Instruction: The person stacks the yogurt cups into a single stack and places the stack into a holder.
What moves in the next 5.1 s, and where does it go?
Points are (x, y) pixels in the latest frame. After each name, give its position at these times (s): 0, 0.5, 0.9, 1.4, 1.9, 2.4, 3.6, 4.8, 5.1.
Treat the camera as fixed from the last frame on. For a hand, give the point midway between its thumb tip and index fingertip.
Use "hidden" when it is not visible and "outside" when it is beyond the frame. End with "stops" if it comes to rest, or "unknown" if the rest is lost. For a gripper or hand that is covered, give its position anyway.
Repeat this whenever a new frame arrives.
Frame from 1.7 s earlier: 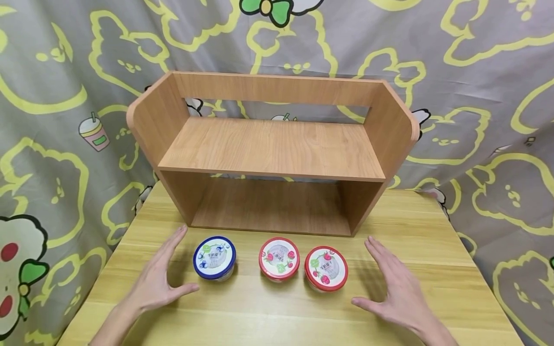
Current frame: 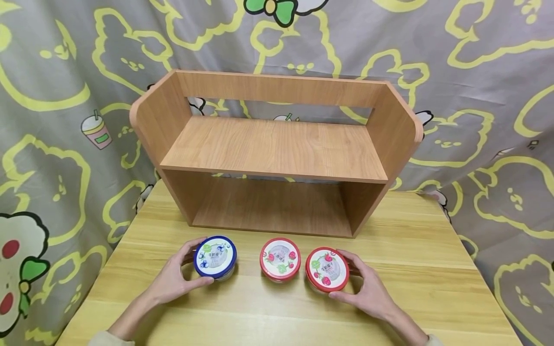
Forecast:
red-lidded strawberry yogurt cup: (327, 271) (329, 272) (331, 274) (332, 271) (334, 259) (317, 245) (267, 237) (231, 239) (228, 240)
right hand: (334, 275) (336, 277) (338, 277) (340, 275) (343, 262) (326, 248) (273, 238) (239, 239) (235, 240)

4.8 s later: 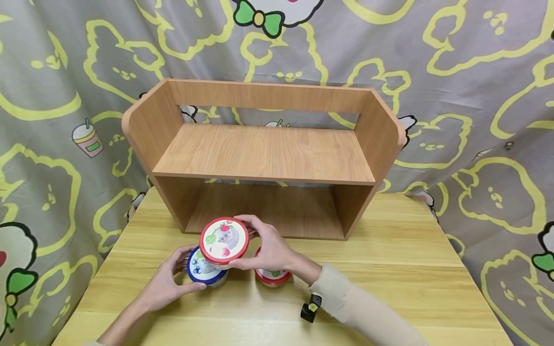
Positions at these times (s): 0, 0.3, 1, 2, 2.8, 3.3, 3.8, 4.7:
red-lidded strawberry yogurt cup: (224, 243) (221, 245) (208, 247) stops
right hand: (232, 242) (228, 244) (215, 246) (212, 245) (244, 238) (266, 238) (285, 242) (288, 261)

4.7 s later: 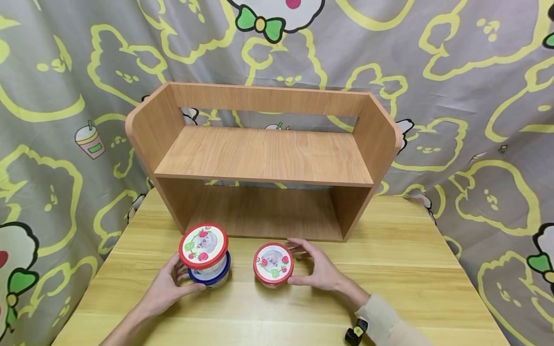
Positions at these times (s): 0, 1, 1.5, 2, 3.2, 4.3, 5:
red-lidded strawberry yogurt cup: (273, 265) (273, 265) (272, 264) (274, 263) (273, 247) (268, 235) (260, 226)
right hand: (288, 261) (280, 265) (278, 266) (279, 264) (279, 248) (275, 236) (269, 226)

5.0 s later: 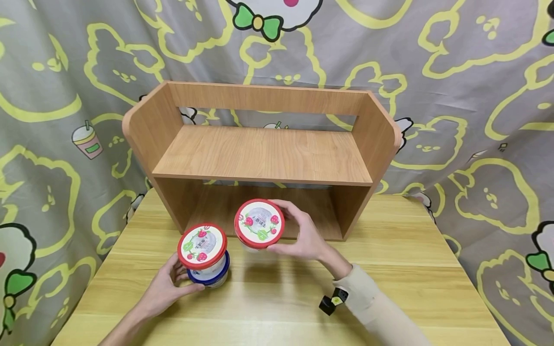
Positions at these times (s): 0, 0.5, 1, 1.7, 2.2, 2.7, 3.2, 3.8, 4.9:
red-lidded strawberry yogurt cup: (259, 226) (254, 219) (244, 216) (226, 218) (213, 221) (204, 224) (199, 227) (197, 229) (194, 230)
right hand: (267, 226) (262, 219) (253, 215) (236, 217) (223, 218) (215, 221) (209, 225) (207, 223) (205, 223)

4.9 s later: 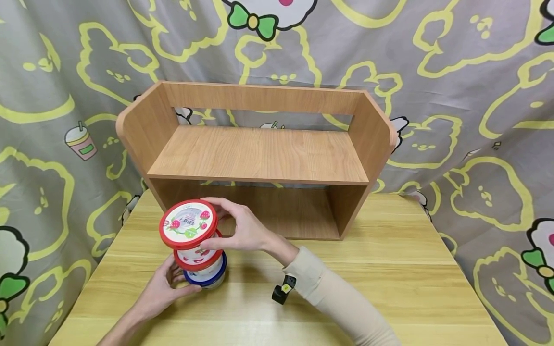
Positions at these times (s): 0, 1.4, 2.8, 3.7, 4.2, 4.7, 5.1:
right hand: (201, 223) (272, 226) (365, 223) (363, 208) (359, 207) stops

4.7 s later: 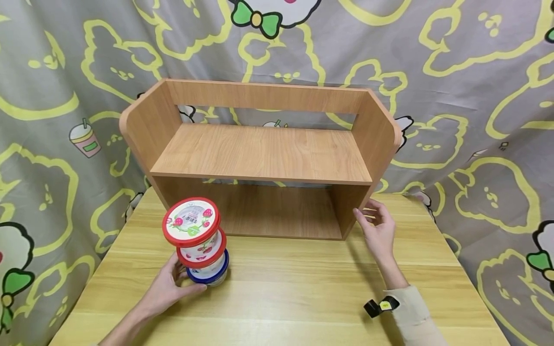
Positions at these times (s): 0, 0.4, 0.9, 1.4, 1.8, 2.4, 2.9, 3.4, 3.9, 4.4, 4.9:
blue-lidded blueberry yogurt cup: (209, 269) (209, 269) (210, 266) (214, 257) (215, 250) (215, 236) (214, 225) (216, 204) (225, 183) (234, 170) (240, 159)
red-lidded strawberry yogurt cup: (203, 256) (204, 255) (205, 250) (208, 239) (208, 227) (209, 209) (206, 193) (207, 170) (218, 147) (229, 132) (238, 120)
red-lidded strawberry yogurt cup: (193, 229) (195, 228) (197, 224) (197, 211) (198, 192) (196, 169) (192, 147) (190, 114) (205, 85) (220, 68) (232, 59)
left hand: (199, 265) (201, 265) (201, 261) (205, 253) (206, 242) (206, 226) (204, 213) (205, 191) (213, 168) (222, 151) (229, 141)

